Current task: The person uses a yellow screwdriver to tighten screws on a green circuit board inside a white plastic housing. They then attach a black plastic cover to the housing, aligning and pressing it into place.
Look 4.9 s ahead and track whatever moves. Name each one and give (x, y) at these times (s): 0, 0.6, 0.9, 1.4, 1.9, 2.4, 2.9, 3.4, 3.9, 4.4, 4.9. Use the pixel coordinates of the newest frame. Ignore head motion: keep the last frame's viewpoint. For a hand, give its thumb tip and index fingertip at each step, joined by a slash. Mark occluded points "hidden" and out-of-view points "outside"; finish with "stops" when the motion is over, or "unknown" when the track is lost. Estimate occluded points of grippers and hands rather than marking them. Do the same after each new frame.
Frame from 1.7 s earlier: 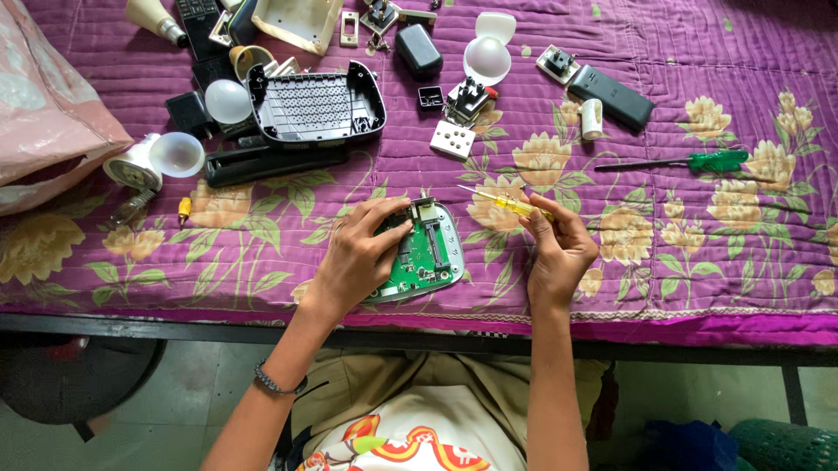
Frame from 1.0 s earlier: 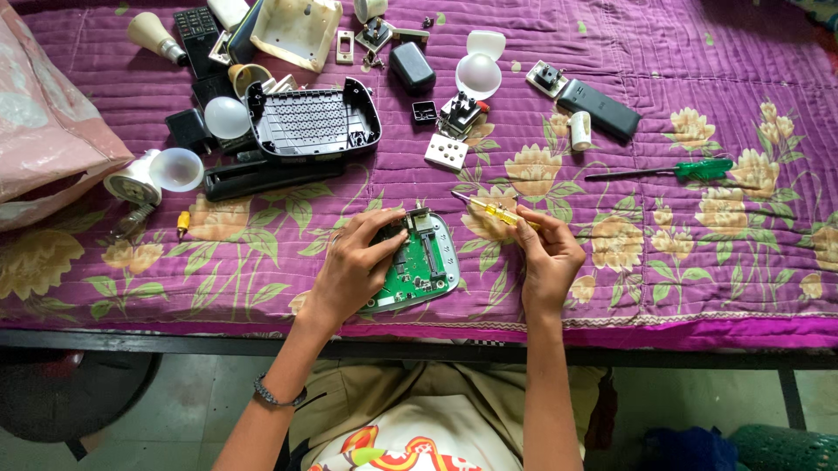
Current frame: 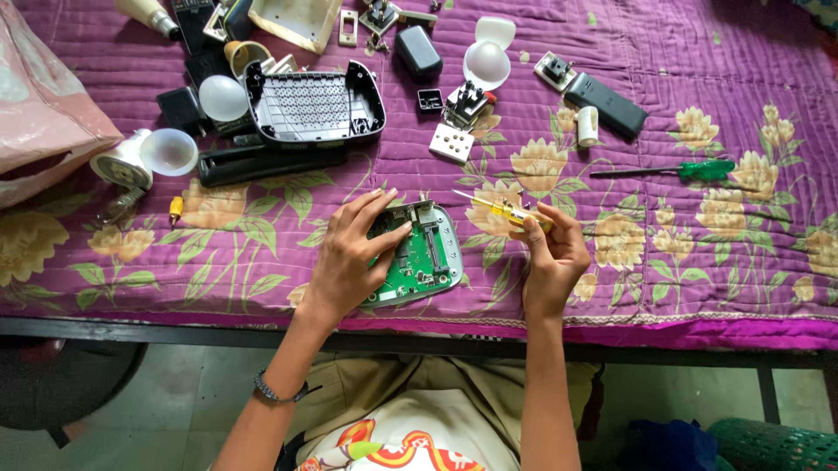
yellow screwdriver: (504, 211) (508, 217) (507, 218) (512, 218) (519, 227) (538, 226) (457, 210) (448, 210) (448, 207) (436, 211) (433, 214)
left hand: (394, 247)/(408, 228) (394, 250)/(408, 232) (395, 250)/(408, 232) (397, 248)/(406, 227) (389, 236)/(386, 221) (386, 231)/(384, 206) stops
right hand: (531, 219)/(539, 206) (535, 222)/(544, 210) (535, 223)/(544, 211) (540, 222)/(550, 211) (547, 226)/(548, 216) (553, 223)/(560, 213) (452, 205)/(468, 192) (442, 205)/(458, 192) (444, 202)/(457, 188) (447, 204)/(441, 187) (448, 205)/(434, 190)

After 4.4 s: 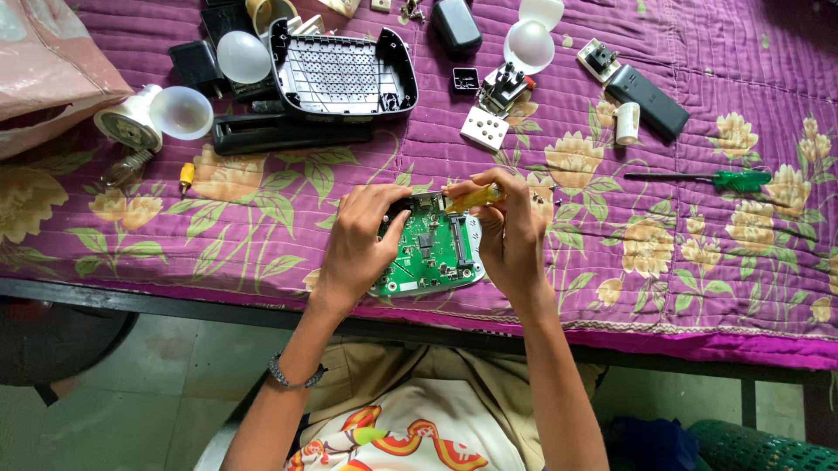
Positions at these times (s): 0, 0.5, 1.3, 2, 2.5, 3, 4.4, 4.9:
yellow screwdriver: (469, 200) (465, 203) (465, 183) (481, 192) (469, 203) (479, 200) (464, 195) (464, 196)
left hand: (406, 217)/(407, 191) (406, 216)/(407, 189) (443, 223)/(435, 195) (452, 217)/(456, 198) (443, 213)/(456, 203) (447, 221)/(455, 199) (432, 209)/(449, 198) (454, 216)/(453, 192)
right hand: (481, 194)/(479, 175) (480, 194)/(471, 177) (443, 192)/(474, 178) (463, 199)/(477, 174) (466, 212)/(469, 169) (456, 198)/(499, 200) (468, 191)/(470, 162) (453, 195)/(476, 178)

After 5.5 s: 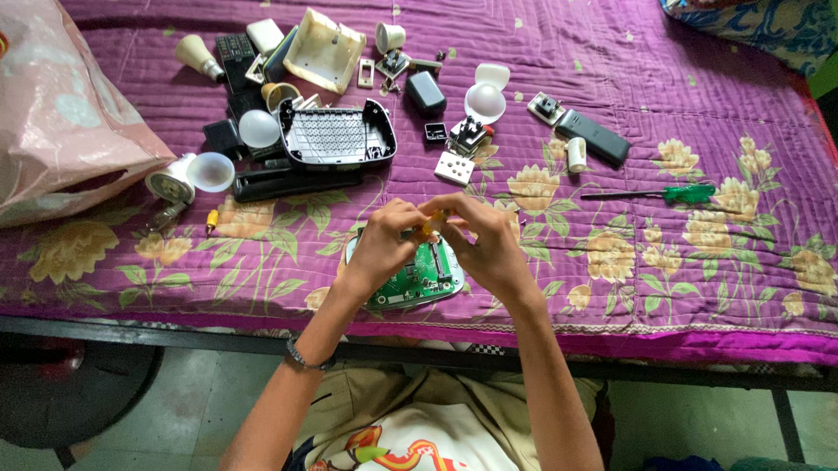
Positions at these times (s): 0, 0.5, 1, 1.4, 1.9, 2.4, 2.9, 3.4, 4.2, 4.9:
yellow screwdriver: (429, 226) (435, 221) (430, 214) (431, 209) (425, 217) (424, 208) (430, 208) (428, 216) (422, 206) (427, 202)
left hand: (431, 236)/(435, 227) (423, 231)/(432, 207) (417, 231)/(424, 208) (411, 232)/(424, 226) (425, 240)/(434, 219) (406, 233)/(434, 211) (416, 226)/(426, 203) (416, 229)/(425, 215) (399, 236)/(425, 217) (404, 237)/(429, 222)
right hand: (430, 224)/(428, 205) (426, 219)/(439, 205) (409, 213)/(429, 200) (407, 210)/(436, 203) (426, 217)/(419, 202) (410, 213)/(423, 194) (414, 205)/(441, 200) (421, 219)/(420, 204) (401, 206)/(418, 187) (410, 200)/(426, 188)

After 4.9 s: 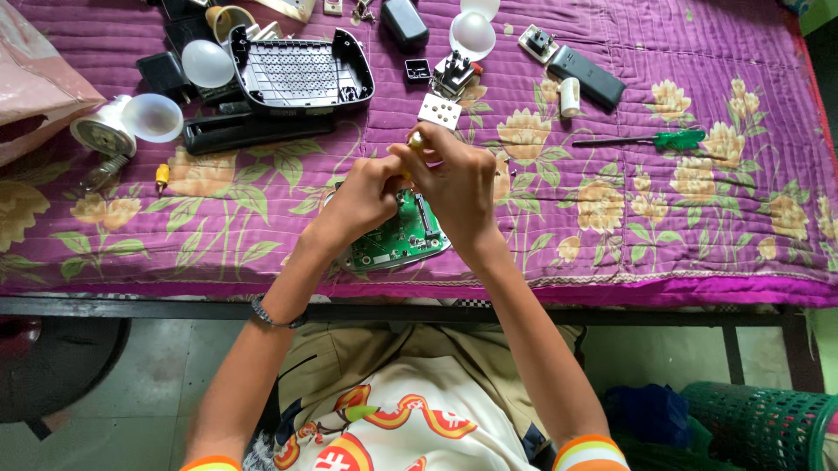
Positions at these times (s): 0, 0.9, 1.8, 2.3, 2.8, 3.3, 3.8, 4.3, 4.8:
yellow screwdriver: (412, 152) (536, 221) (521, 222) (544, 215) stops
white housing with green circuit board: (389, 228) (396, 191) (384, 203) stops
left hand: (387, 193)/(414, 175) (368, 174)/(366, 156) (372, 178)/(361, 152) (378, 183)/(377, 174) (372, 170)/(398, 160) (379, 176)/(391, 159) (379, 176)/(385, 164) (383, 174)/(389, 167) (401, 161)/(401, 140)
right hand: (394, 149)/(411, 136) (562, 202)/(564, 193) (545, 202)/(552, 192) (537, 208)/(546, 198) (534, 213)/(544, 202) stops

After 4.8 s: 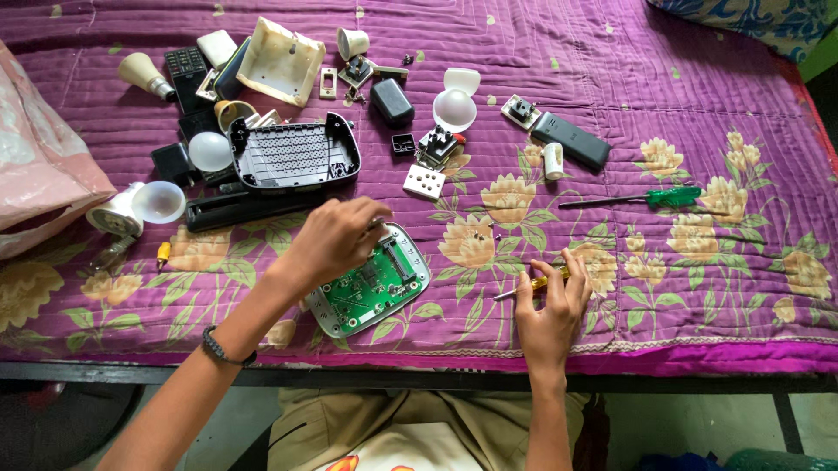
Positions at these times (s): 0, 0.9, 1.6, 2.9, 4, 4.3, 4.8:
left hand: (385, 235)/(384, 215) (430, 204)/(429, 176) (422, 196)/(424, 176) (517, 310)/(516, 299) (516, 304)/(516, 295) stops
right hand: (523, 278)/(533, 268) (521, 276)/(528, 267) (517, 279)/(528, 268) (535, 293)/(531, 297) stops

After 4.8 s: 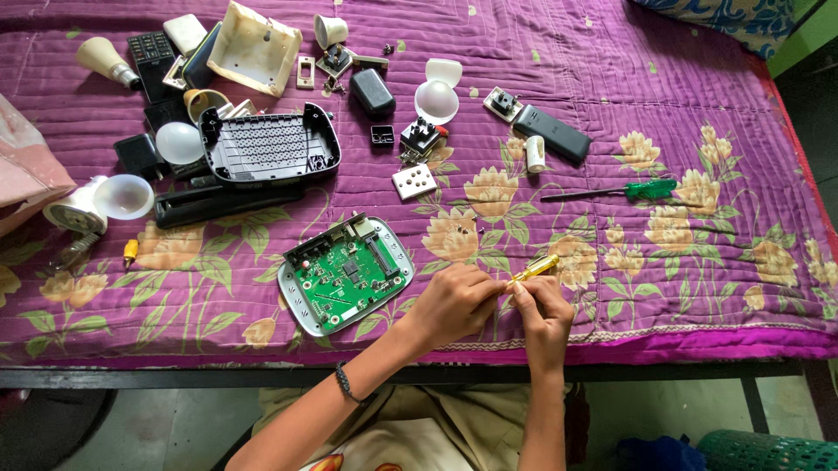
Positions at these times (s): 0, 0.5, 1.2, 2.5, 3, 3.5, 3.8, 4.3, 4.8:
left hand: (499, 299)/(501, 289) (497, 300)/(503, 286) (505, 299)/(507, 286) (487, 273)/(489, 265) (417, 243)/(421, 233) (291, 203)/(287, 183) stops
right hand: (517, 287)/(512, 290) (518, 289)/(512, 293) (556, 317)/(530, 306) (559, 288)/(543, 289) (533, 270)/(533, 267) (393, 286)/(391, 283) (442, 275)/(443, 274) (452, 277)/(449, 275) (440, 269)/(438, 266)

